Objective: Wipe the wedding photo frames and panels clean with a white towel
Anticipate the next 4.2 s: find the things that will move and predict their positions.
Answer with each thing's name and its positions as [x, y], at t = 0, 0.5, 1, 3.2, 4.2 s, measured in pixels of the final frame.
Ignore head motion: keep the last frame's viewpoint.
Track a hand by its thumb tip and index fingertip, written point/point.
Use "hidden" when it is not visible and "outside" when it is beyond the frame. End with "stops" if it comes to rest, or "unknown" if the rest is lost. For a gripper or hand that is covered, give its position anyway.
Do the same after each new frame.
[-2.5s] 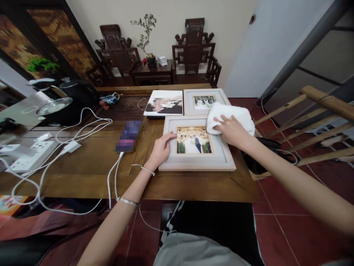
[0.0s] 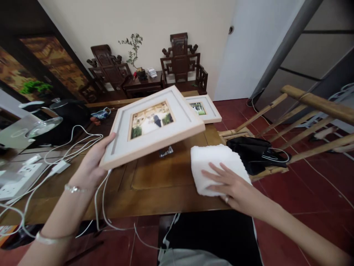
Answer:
white fluffy towel: [218, 170] [220, 175] [220, 175] [229, 169] [256, 154]
white wedding portrait panel: [153, 113] [153, 113] [153, 113] [154, 113] [135, 130]
right hand: [222, 193]/[208, 192] [212, 98]/[215, 98] [215, 104]/[218, 103] [270, 144]/[260, 131] [281, 141]/[285, 149]

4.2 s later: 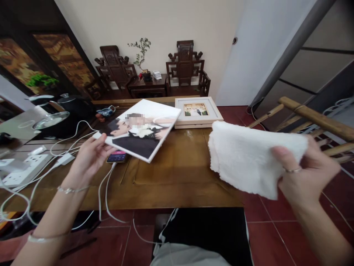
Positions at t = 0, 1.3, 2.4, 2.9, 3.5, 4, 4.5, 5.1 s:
white fluffy towel: [252, 158] [217, 157] [222, 154] [227, 150] [254, 142] [210, 156] [204, 152] [203, 145]
white wedding portrait panel: [141, 129] [179, 160] stops
left hand: [108, 136]/[109, 134] [191, 156]/[190, 151] [207, 147]/[200, 142] [201, 136]/[192, 140] [195, 139]/[190, 142] [163, 164]/[159, 153] [162, 159]/[165, 152] [164, 157]/[164, 146]
right hand: [272, 145]/[276, 153] [224, 156]/[229, 140] [236, 145]/[232, 143] [245, 139]/[243, 139] [260, 133]/[268, 122] [205, 168]/[201, 173] [201, 166]/[194, 168] [203, 155]/[193, 154]

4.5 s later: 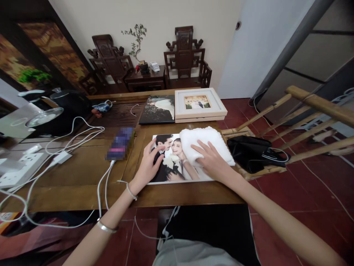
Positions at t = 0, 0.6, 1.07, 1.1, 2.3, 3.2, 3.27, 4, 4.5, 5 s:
white fluffy towel: [206, 147] [204, 139] [212, 172] [211, 169] [209, 167] [209, 170] [208, 174] [193, 133] [193, 166] [182, 131]
left hand: [162, 155]/[165, 148] [164, 153]/[164, 142] [165, 151]/[165, 142] [165, 151]/[165, 142] [166, 147]/[165, 139] [166, 148]/[165, 138] [165, 148]/[165, 138] [160, 147]/[164, 137] stops
right hand: [204, 161]/[197, 164] [206, 150]/[195, 149] [217, 190]/[208, 197] [217, 188]/[207, 194] [218, 186]/[207, 191] [214, 190]/[203, 194] [214, 193]/[203, 198] [184, 141]/[181, 141] [190, 183]/[180, 184] [175, 137]/[170, 137]

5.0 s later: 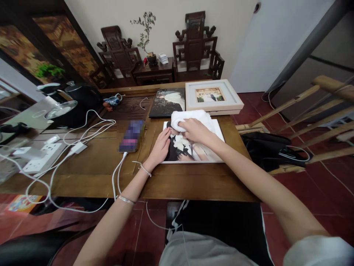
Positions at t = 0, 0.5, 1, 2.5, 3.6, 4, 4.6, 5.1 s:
white fluffy towel: [194, 124] [201, 165] [194, 134] [188, 124] [214, 125] [222, 146] [211, 129] [220, 151]
right hand: [187, 130]/[180, 130] [185, 182]/[186, 183] [187, 145]/[178, 143] [183, 132]/[175, 133] [216, 134]/[206, 135] [226, 165]/[213, 167] [213, 141]/[203, 143] [220, 171]/[207, 173]

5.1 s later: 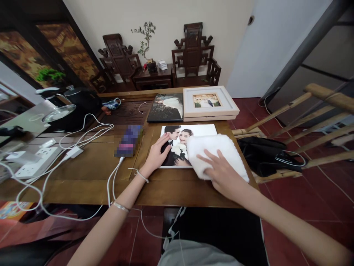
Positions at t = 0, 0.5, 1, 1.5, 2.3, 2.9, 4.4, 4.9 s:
white fluffy towel: [216, 157] [205, 144] [206, 147] [204, 148] [204, 167] [197, 134] [199, 146] [200, 154]
right hand: [217, 176]/[203, 178] [204, 157]/[193, 156] [204, 164]/[192, 165] [206, 166]/[193, 167] [206, 190]/[192, 188] [199, 149]/[186, 148] [199, 162]/[185, 159] [205, 171]/[189, 172]

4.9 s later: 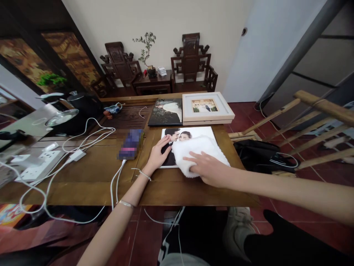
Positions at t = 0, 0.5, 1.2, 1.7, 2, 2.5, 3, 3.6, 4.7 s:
white fluffy towel: [199, 156] [209, 141] [206, 134] [213, 153] [211, 168] [194, 135] [192, 163] [180, 131] [208, 141]
left hand: [171, 146]/[173, 138] [171, 146]/[173, 138] [172, 146]/[173, 138] [171, 146]/[173, 138] [171, 146]/[173, 138] [168, 142]/[170, 135] [165, 141]/[169, 134] [171, 146]/[173, 140] [172, 146]/[173, 138]
right hand: [204, 172]/[189, 173] [214, 156]/[201, 155] [212, 145]/[202, 145] [218, 173]/[203, 169] [212, 188]/[198, 186] [189, 146]/[176, 143] [190, 181]/[180, 183] [175, 139]/[168, 140] [212, 154]/[201, 155]

